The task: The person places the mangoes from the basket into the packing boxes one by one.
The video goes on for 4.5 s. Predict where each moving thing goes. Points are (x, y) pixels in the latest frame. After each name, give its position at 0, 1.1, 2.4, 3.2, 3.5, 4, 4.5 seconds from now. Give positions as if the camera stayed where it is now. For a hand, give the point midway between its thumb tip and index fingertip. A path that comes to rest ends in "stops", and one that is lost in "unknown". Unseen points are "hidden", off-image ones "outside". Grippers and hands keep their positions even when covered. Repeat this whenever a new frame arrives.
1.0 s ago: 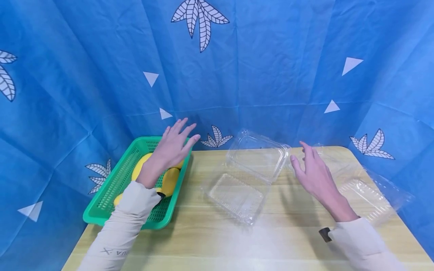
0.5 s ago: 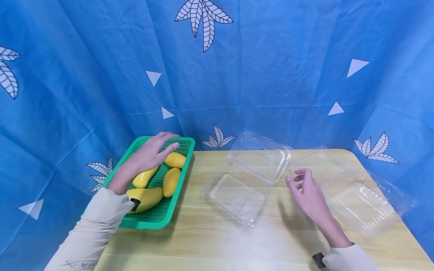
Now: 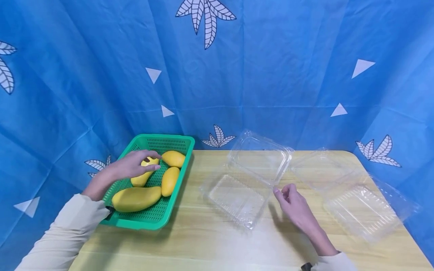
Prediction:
large yellow mango: (136, 199) (145, 195) (148, 190) (142, 173) (139, 166) (129, 158) (120, 155)
left hand: (158, 164) (139, 197) (141, 193) (136, 174) (136, 165) (128, 159) (123, 157)
right hand: (277, 192) (267, 202) (274, 187) (276, 184) stops

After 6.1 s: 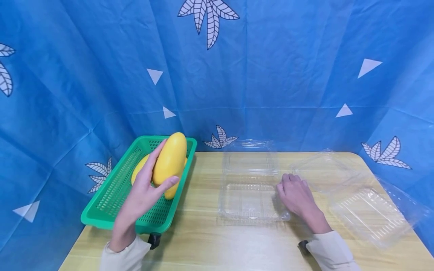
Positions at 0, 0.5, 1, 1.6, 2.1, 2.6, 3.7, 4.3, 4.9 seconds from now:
large yellow mango: (170, 160) (180, 163) (188, 163) (199, 158) (210, 156) (224, 160) (244, 173) (250, 185) (252, 200)
left hand: (167, 160) (179, 162) (187, 164) (198, 157) (208, 155) (222, 160) (243, 172) (250, 186) (255, 200)

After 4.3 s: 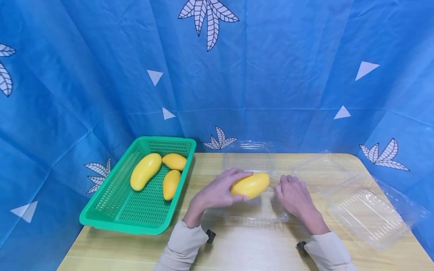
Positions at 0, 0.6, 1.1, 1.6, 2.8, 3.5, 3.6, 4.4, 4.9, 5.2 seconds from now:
large yellow mango: (249, 186) (251, 201) (250, 206) (251, 207) (251, 203) stops
left hand: (248, 187) (253, 201) (250, 206) (251, 208) (253, 202) (248, 195) (248, 191) (198, 141) (182, 137) (176, 142)

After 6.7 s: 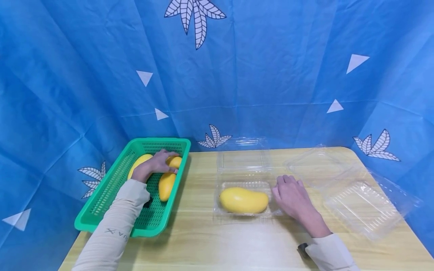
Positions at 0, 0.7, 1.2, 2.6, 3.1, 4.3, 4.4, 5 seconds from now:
small orange-yellow mango: (173, 163) (173, 161) (170, 157) (156, 141) (154, 137) (168, 140) (170, 141) (183, 145)
left hand: (175, 164) (175, 161) (171, 157) (156, 136) (156, 130) (174, 131) (177, 131) (192, 137)

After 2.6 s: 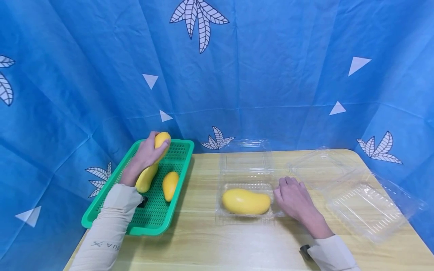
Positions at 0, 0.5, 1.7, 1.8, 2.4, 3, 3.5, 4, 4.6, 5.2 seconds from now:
small orange-yellow mango: (161, 142) (160, 137) (174, 137) (177, 138) (190, 143) (208, 152) (217, 154) (228, 156) (237, 162) (247, 166)
left hand: (160, 137) (161, 131) (178, 131) (181, 132) (196, 138) (214, 146) (223, 150) (234, 154) (242, 160) (250, 163)

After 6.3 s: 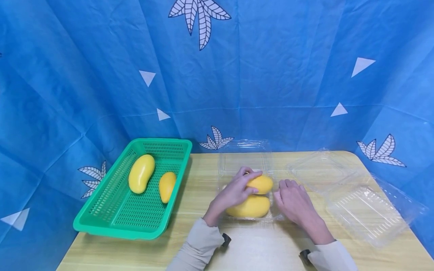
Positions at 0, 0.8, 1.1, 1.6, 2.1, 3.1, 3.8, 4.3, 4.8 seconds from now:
left hand: (258, 181) (256, 184) (254, 183) (251, 185) (249, 181) (217, 161) (216, 165) (218, 165) (218, 162)

